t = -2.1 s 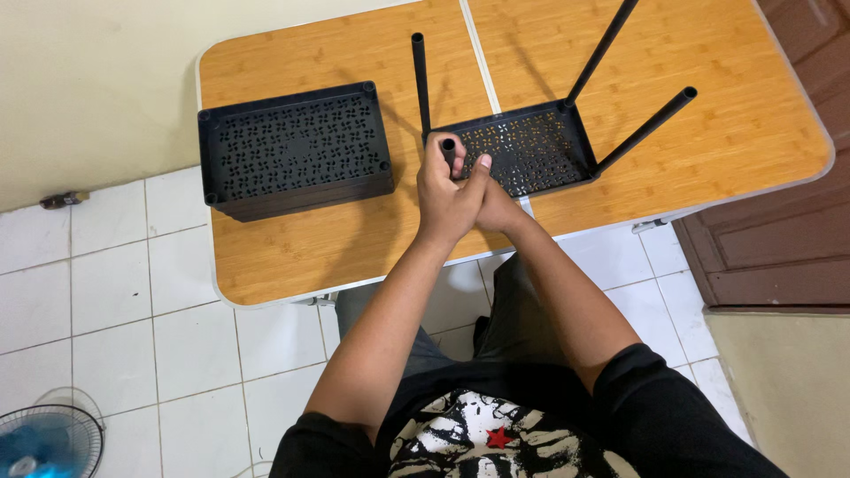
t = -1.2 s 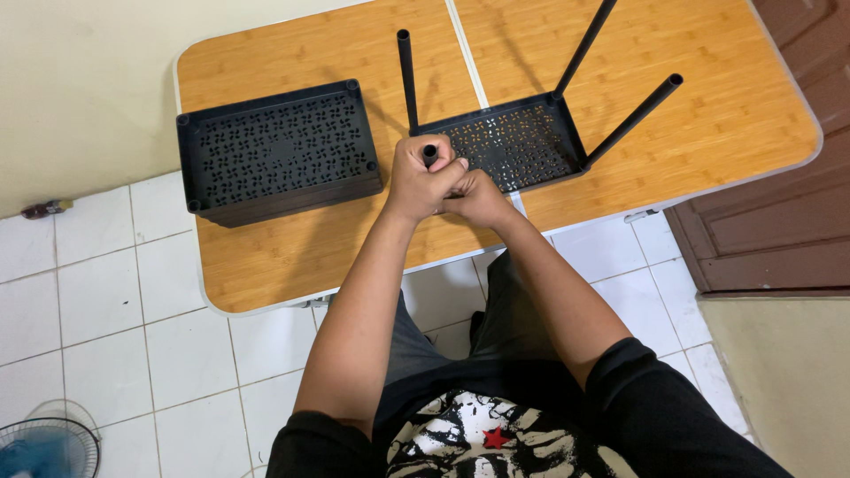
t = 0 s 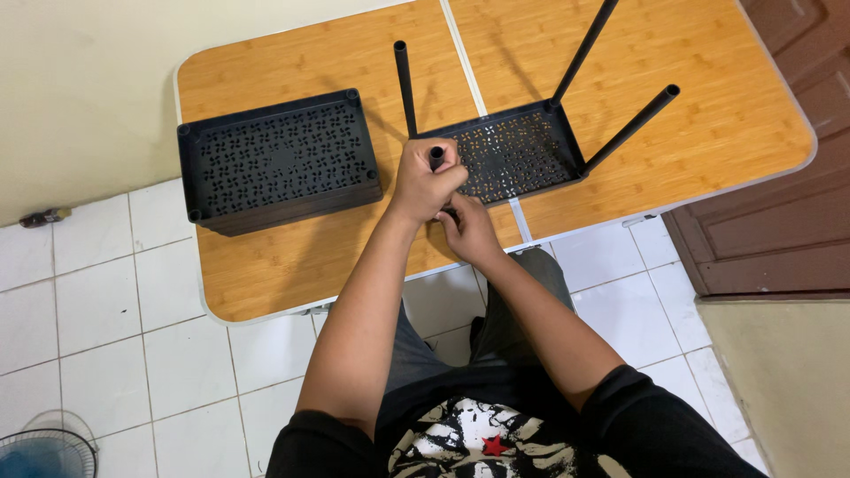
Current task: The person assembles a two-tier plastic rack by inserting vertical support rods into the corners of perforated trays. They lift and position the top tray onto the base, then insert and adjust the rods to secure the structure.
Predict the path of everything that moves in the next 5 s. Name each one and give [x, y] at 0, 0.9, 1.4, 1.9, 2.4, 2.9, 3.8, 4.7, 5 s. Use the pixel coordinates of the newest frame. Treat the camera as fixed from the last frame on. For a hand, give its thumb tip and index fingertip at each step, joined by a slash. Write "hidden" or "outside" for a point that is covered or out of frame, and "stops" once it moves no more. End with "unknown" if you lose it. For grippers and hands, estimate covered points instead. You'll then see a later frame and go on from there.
left hand: [457, 171]/[434, 176] [468, 178]/[448, 145] [475, 162]/[452, 183] [464, 167]/[438, 180] [461, 170]/[435, 178] [465, 180]/[452, 169] [459, 175]/[435, 186] [465, 182]/[448, 163] [476, 177]/[450, 161]

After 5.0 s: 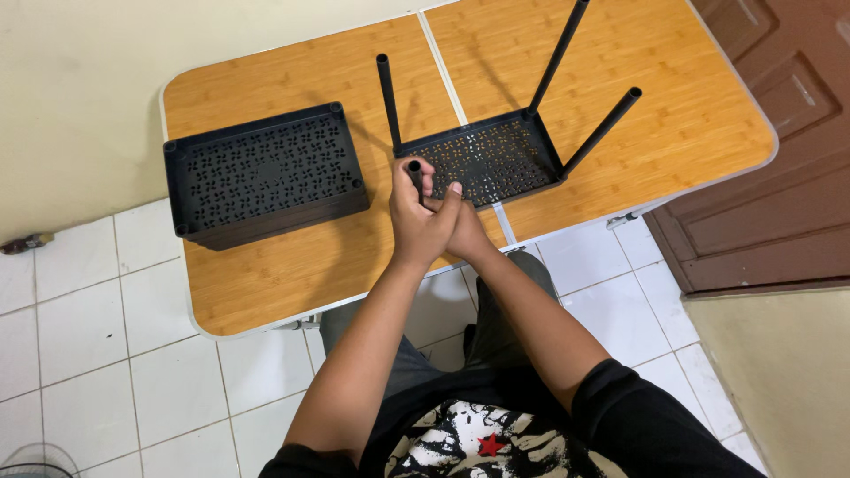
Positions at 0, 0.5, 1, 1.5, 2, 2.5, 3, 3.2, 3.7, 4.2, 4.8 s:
left hand: [456, 184]/[430, 170] [437, 166]/[423, 185] [440, 172]/[415, 188] [437, 171]/[415, 187] [441, 168]/[422, 179] [450, 171]/[427, 164] [435, 171]/[418, 188] [435, 175]/[416, 189] [432, 176]/[410, 186] [431, 180]/[407, 186] [446, 175]/[425, 163]
right hand: [422, 220]/[417, 200] [429, 217]/[426, 218] [418, 219]/[415, 212] [422, 215]/[413, 211] [426, 212]/[422, 214] [421, 212]/[415, 201] [429, 216]/[425, 219] [423, 215]/[422, 218] [419, 218]/[412, 216] [417, 219]/[411, 212] [422, 217]/[421, 218]

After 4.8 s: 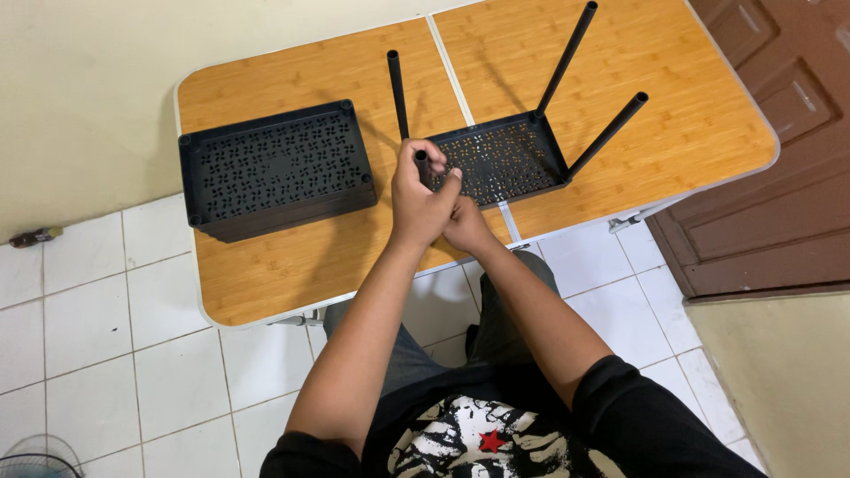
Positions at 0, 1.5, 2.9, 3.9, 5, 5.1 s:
black plastic support rod: [425, 175] [420, 173] [424, 176] [417, 171] [409, 175] [410, 189]
left hand: [456, 172]/[436, 159] [447, 169]/[422, 182] [449, 168]/[428, 187] [438, 147]/[434, 173] [438, 180]/[404, 166] [443, 196]/[394, 162]
right hand: [429, 215]/[427, 215] [428, 216]/[424, 211] [428, 217]/[428, 214] [426, 221]/[424, 203] [448, 216]/[452, 199] [449, 219]/[454, 191]

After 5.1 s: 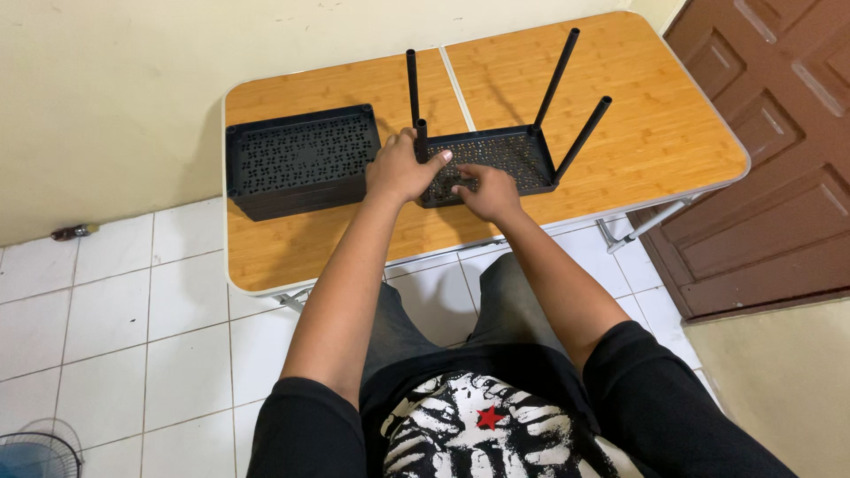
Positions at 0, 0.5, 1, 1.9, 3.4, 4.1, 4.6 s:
black perforated plastic tray: [304, 151] [304, 151] [304, 151] [310, 146] [319, 153] [293, 122] [290, 79]
left hand: [452, 156]/[412, 132] [423, 187]/[378, 144] [400, 202]/[352, 158] [350, 212]/[300, 175] [244, 182]/[217, 172] [210, 162]/[176, 148] [199, 143]/[152, 126]
right hand: [455, 191]/[461, 169] [448, 198]/[456, 165] [437, 206]/[443, 171] [383, 224]/[382, 192] [368, 165]/[378, 144] [354, 136]/[368, 116] [350, 96]/[375, 65]

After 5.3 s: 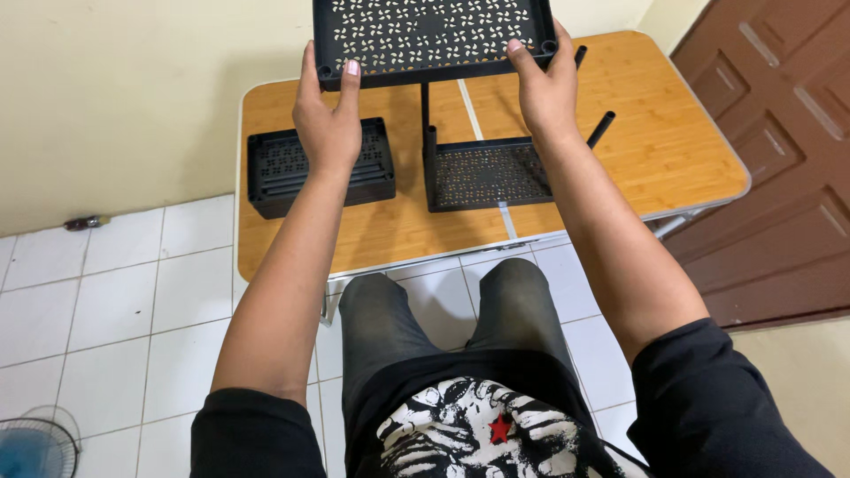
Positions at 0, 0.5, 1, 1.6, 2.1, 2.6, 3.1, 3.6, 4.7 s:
black perforated plastic tray: [433, 24] [498, 34] [508, 58] [504, 57] [503, 55] [502, 60] stops
left hand: [353, 67]/[314, 39] [425, 70]/[386, 45] [441, 90]/[409, 68] [428, 81]/[404, 64] [423, 77]/[400, 61] [418, 82]/[401, 73] [417, 86]/[397, 67] [481, 104]/[479, 79] [566, 116]/[589, 93]
right hand: [513, 44]/[543, 15] [573, 59]/[606, 34] [577, 81]/[601, 62] [576, 87]/[593, 72] [587, 94]/[599, 80] [571, 105]/[594, 80] [577, 106]/[592, 94] [579, 124]/[594, 93] [582, 134]/[587, 100]

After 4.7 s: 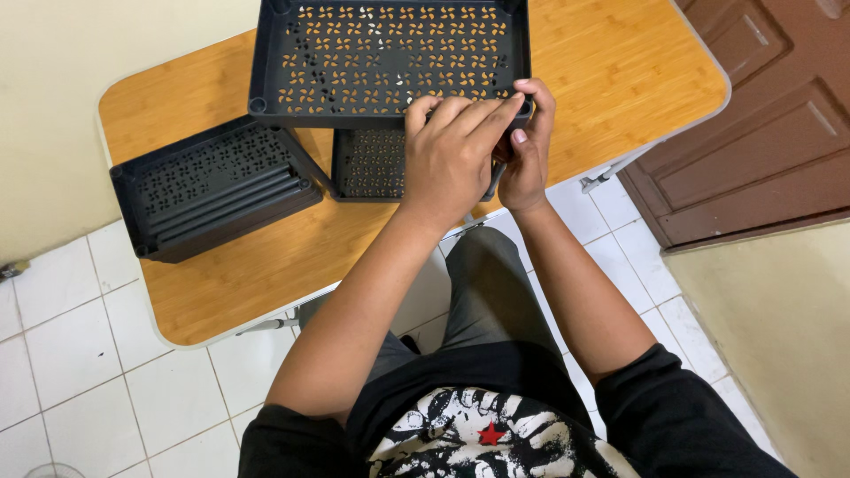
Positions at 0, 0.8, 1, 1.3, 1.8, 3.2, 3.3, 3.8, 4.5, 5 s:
left hand: [493, 129]/[518, 95] [493, 130]/[520, 98] [494, 132]/[521, 97] [491, 128]/[518, 96] [495, 131]/[522, 96] [502, 133]/[520, 107] [502, 132]/[520, 111] [506, 133]/[520, 111] [509, 135]/[528, 115] [509, 135]/[526, 117]
right hand: [519, 137]/[521, 83] [522, 139]/[524, 84] [524, 136]/[527, 84] [522, 136]/[524, 82] [524, 138]/[525, 83] [543, 106]/[534, 58] [540, 103]/[535, 54] [539, 106]/[539, 58] [550, 110]/[557, 50] [549, 113]/[547, 52]

